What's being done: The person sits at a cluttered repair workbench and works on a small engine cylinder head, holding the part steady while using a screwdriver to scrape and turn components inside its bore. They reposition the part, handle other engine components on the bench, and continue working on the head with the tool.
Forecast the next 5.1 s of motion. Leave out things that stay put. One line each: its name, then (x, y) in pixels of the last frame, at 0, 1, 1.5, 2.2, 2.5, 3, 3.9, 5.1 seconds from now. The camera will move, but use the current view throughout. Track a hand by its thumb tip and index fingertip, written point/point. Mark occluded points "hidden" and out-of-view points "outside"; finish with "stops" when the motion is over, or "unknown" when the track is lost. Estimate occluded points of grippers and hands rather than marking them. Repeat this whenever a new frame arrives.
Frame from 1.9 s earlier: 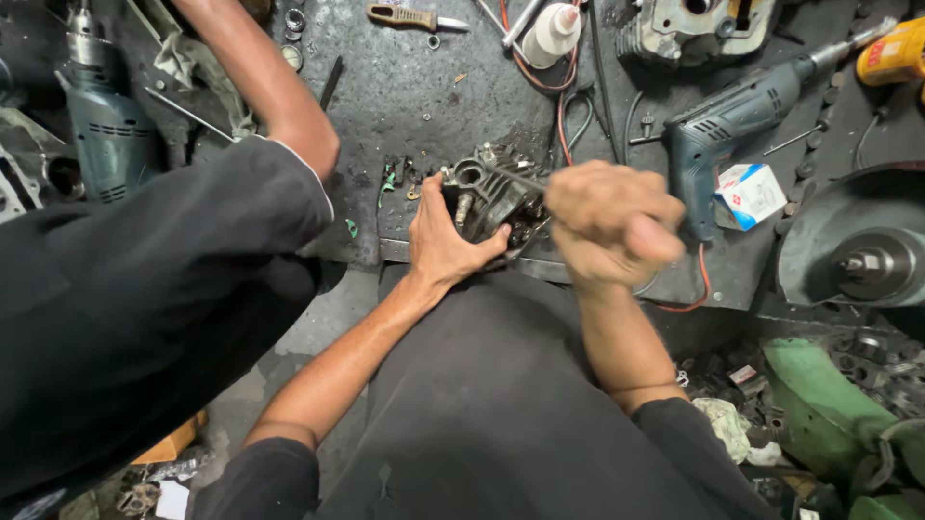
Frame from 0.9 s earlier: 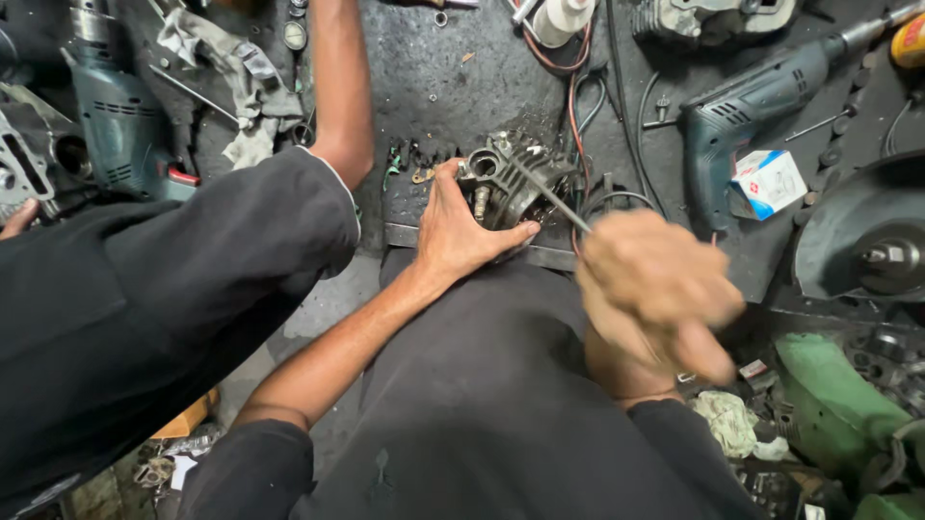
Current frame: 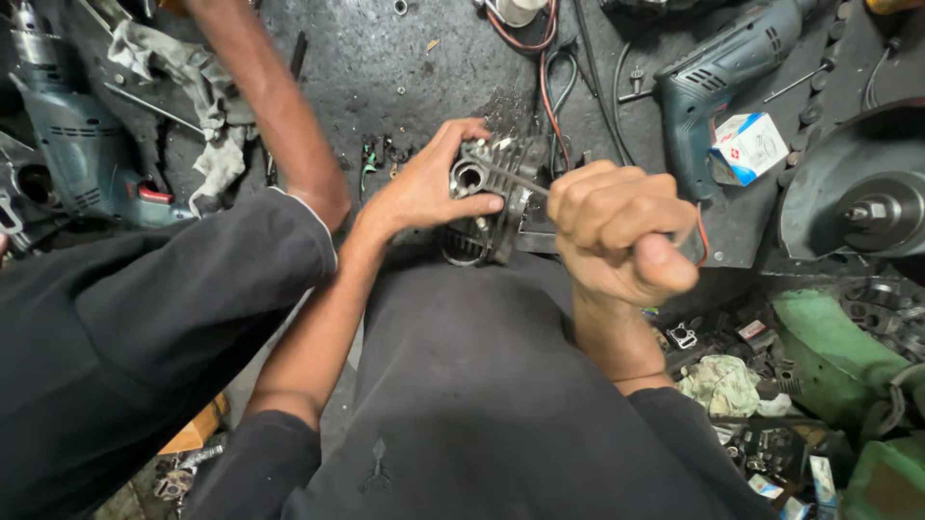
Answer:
dark finned engine cylinder head: (494, 195) (477, 196) (482, 201) (471, 195) (478, 194) (480, 195) (485, 186) (488, 194)
long green-handled screwdriver: (542, 191) (486, 178) (503, 182) (481, 180) (508, 184) (535, 219) (536, 234) (537, 250)
left hand: (493, 208)/(481, 135) (476, 228)/(465, 141) (483, 233)/(471, 142) (466, 228)/(457, 139) (481, 223)/(454, 146) (485, 229)/(457, 149) (492, 238)/(462, 155) (494, 242)/(465, 154)
right hand: (635, 247)/(612, 249) (616, 196)/(602, 215) (574, 196)/(572, 220) (569, 245)/(558, 213) (653, 279)/(624, 231) (719, 323)/(656, 287) (644, 282)/(595, 273) (679, 305)/(623, 305)

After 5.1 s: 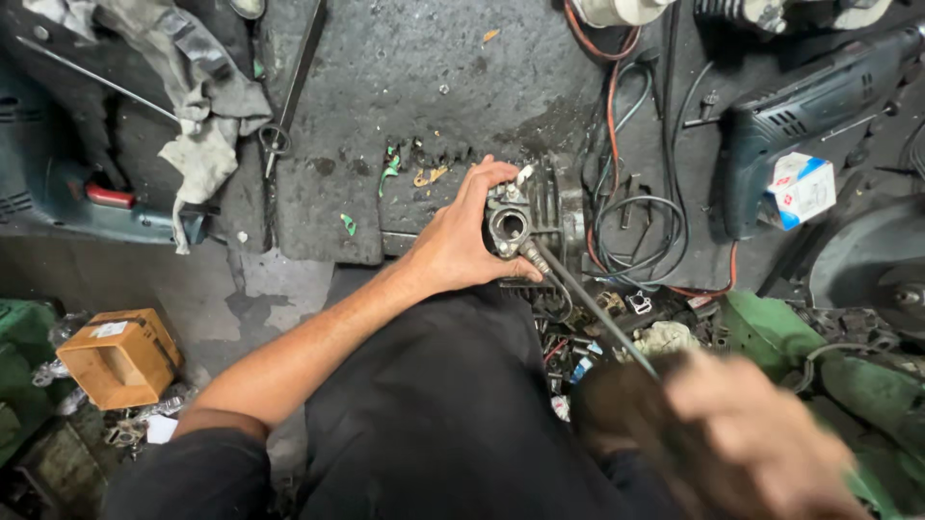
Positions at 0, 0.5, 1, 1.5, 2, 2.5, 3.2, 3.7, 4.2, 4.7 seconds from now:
dark finned engine cylinder head: (535, 224) (532, 220) (532, 219) (530, 214) (524, 210) (530, 166) (548, 171) (560, 167) (569, 163) (584, 172)
long green-handled screwdriver: (629, 347) (561, 264) (613, 323) (560, 264) (604, 325) (641, 246) hidden hidden hidden hidden
left hand: (536, 278)/(511, 172) (535, 275)/(512, 170) (532, 279)/(510, 172) (529, 268)/(508, 165) (524, 247)/(499, 156) (536, 188)/(508, 99) (666, 158)/(696, 101) (555, 168)/(589, 102) (562, 166)/(579, 81) (588, 209)/(572, 97)
right hand: (824, 481)/(739, 444) (774, 414)/(703, 399) (831, 465)/(731, 413) (734, 444)/(670, 382) (712, 422)/(654, 376) (784, 250)/(719, 248) unknown

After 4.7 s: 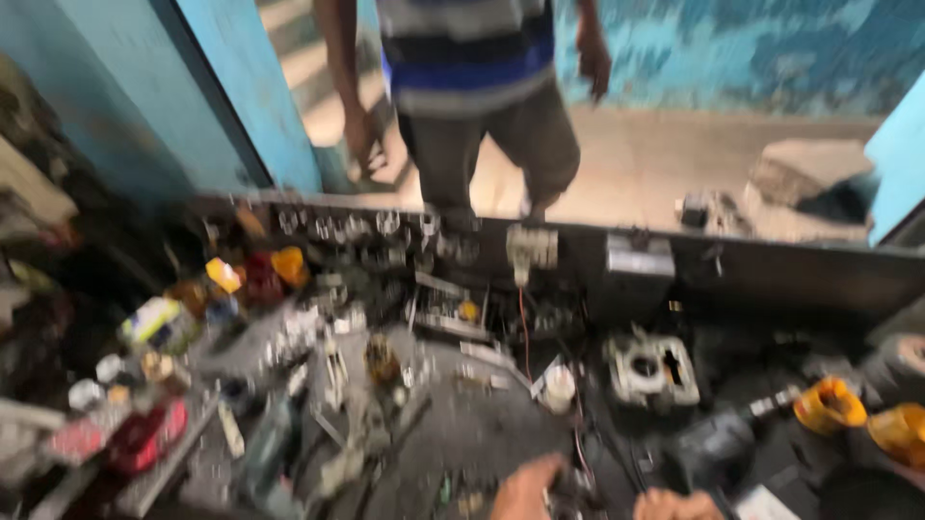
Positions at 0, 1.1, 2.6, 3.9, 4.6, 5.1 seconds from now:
dark finned engine cylinder head: (572, 500) (565, 488) (575, 499) (576, 485) (564, 480) (576, 499)
long green-handled screwdriver: hidden (549, 443) (573, 481) (575, 458) (544, 445) (570, 453)
left hand: outside/(553, 452) (580, 512)/(545, 441) outside/(548, 446) (577, 497)/(542, 438) (577, 502)/(542, 439) outside/(551, 448)
right hand: outside (629, 482)/(620, 497) (576, 478)/(590, 502) (637, 491)/(633, 505) (561, 451)/(576, 477) (626, 475)/(635, 495)

